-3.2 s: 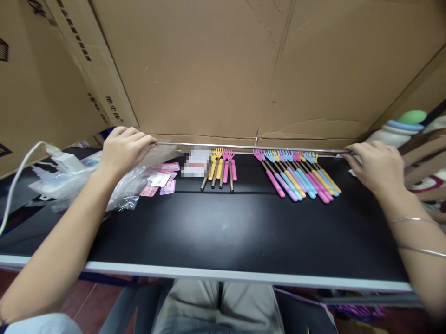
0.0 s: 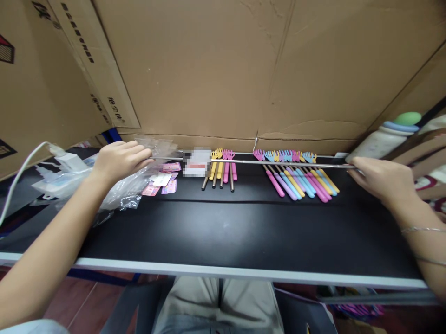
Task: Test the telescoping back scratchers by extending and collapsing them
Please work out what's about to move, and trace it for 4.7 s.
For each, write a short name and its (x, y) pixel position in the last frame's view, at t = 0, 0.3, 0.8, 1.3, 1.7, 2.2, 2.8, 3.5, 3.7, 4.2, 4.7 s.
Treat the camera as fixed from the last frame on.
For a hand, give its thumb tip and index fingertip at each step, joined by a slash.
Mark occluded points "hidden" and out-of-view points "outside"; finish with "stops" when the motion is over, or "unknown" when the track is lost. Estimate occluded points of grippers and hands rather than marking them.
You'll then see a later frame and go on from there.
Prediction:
blue telescoping back scratcher: (251, 162) (252, 160) (250, 161) (248, 158) (248, 156) (252, 163) (253, 153) (249, 159) (248, 162) (246, 165) (249, 160)
left hand: (154, 158)/(141, 160) (157, 157)/(157, 154) (157, 152)/(160, 149) (142, 146)/(141, 141) (128, 145)/(124, 133) (132, 140)/(130, 144) (148, 140)/(141, 136) (202, 163)/(192, 146) (203, 163)/(191, 147) (205, 166)/(189, 151) (199, 160)/(193, 144)
right hand: (347, 169)/(357, 172) (353, 168)/(360, 169) (339, 176)/(344, 174) (373, 175)/(384, 173) unknown

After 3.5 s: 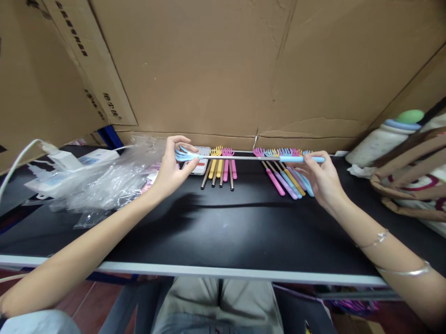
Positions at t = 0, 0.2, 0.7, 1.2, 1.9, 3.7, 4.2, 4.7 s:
blue telescoping back scratcher: (249, 158) (248, 160) (246, 163) (249, 158) (242, 168) (239, 179) stops
left hand: (201, 161)/(190, 144) (202, 161)/(190, 145) (204, 164)/(188, 149) (198, 159)/(191, 142) (201, 166)/(203, 163) (212, 179)/(211, 177) stops
right hand: (304, 157)/(311, 158) (303, 159)/(309, 163) (303, 157)/(306, 173) (307, 157)/(308, 161) (291, 168)/(297, 181) unknown

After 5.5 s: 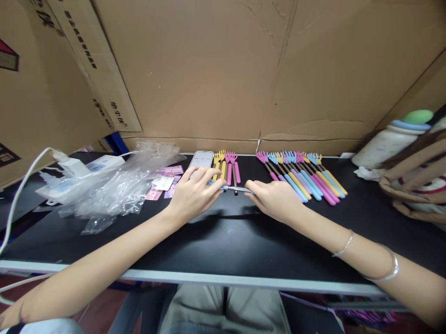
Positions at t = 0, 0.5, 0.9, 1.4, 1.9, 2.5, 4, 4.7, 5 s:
blue telescoping back scratcher: (241, 189) (239, 192) (247, 165) (256, 155) (251, 156) (248, 167) (245, 157) (256, 151) (255, 153)
left hand: (221, 187)/(221, 183) (223, 187)/(218, 191) (185, 159)/(178, 164) (156, 146)/(150, 155) (163, 154)/(162, 153) (190, 160)/(190, 164) (169, 151)/(160, 157) (154, 147)/(150, 150) (157, 148)/(158, 150)
right hand: (245, 193)/(252, 192) (242, 194)/(252, 194) (302, 170)/(313, 173) (353, 167)/(360, 164) (338, 170)/(342, 164) (307, 175)/(309, 174) (313, 163)/(319, 159) (354, 157)/(358, 154) (349, 160)/(353, 155)

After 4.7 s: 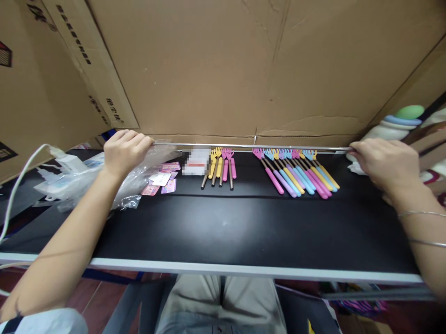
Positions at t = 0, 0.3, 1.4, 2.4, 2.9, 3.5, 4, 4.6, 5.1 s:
blue telescoping back scratcher: (251, 147) (250, 148) (240, 182) (240, 180) (251, 164) (258, 152) (261, 170) stops
left hand: (151, 143)/(147, 145) (153, 144)/(154, 146) (231, 183)/(226, 189) (221, 179)/(216, 172) (209, 164)/(211, 151) (221, 191)/(228, 190) (223, 194)/(227, 195) stops
right hand: (348, 152)/(351, 148) (343, 155)/(347, 150) (245, 186)/(253, 188) (254, 186)/(253, 181) (268, 176)/(261, 167) (266, 159)/(258, 153) (259, 168)/(255, 167) (260, 164)/(258, 165) (235, 163)/(234, 162)

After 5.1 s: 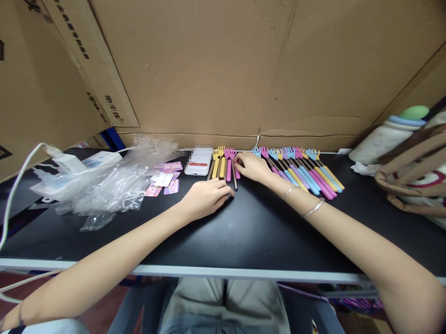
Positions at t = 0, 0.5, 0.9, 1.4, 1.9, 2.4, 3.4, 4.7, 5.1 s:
pink-claw telescoping back scratcher: (233, 169) (241, 169) (252, 166) (244, 178) (236, 195) (231, 170) (234, 177) stops
pink handle grip: (238, 170) (243, 164) (253, 163) (262, 179) (257, 195) (290, 165) (280, 181) (278, 178) (279, 184)
left hand: (228, 195)/(231, 196) (226, 196)/(230, 196) (223, 196)/(230, 195) (230, 190)/(235, 193) (235, 193)/(232, 189) (211, 169)/(212, 167) (211, 176)/(211, 175) (214, 176)/(218, 172) (214, 175)/(221, 172)
right hand: (238, 163)/(237, 162) (241, 168)/(242, 164) (252, 165)/(250, 158) (256, 179)/(254, 173) (249, 194)/(243, 189) (280, 168)/(277, 161) (274, 183)/(270, 180) (273, 178)/(266, 178) (273, 184)/(265, 183)

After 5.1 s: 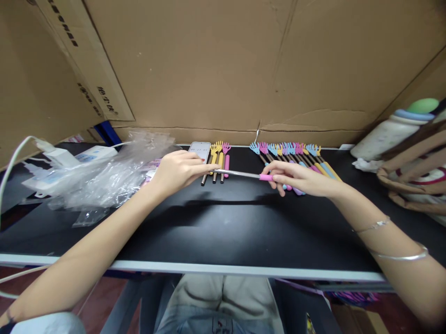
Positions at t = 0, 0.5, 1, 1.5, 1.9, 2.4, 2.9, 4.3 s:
pink handle grip: (276, 179) (275, 182) (271, 166) (273, 169) (272, 165) (270, 164) (267, 164) (268, 168)
left hand: (210, 170)/(217, 167) (209, 167)/(217, 163) (206, 164)/(209, 161) (208, 167)/(213, 162) (207, 166)/(210, 161) (205, 166)/(209, 161) (203, 164)/(206, 159) (209, 169)/(210, 164)
right hand: (270, 179)/(263, 179) (272, 180)/(261, 179) (278, 167)/(275, 166) (279, 165)/(276, 169) (278, 161)/(278, 167) (283, 157)/(284, 166) (286, 163)/(288, 170) (262, 169)/(262, 167)

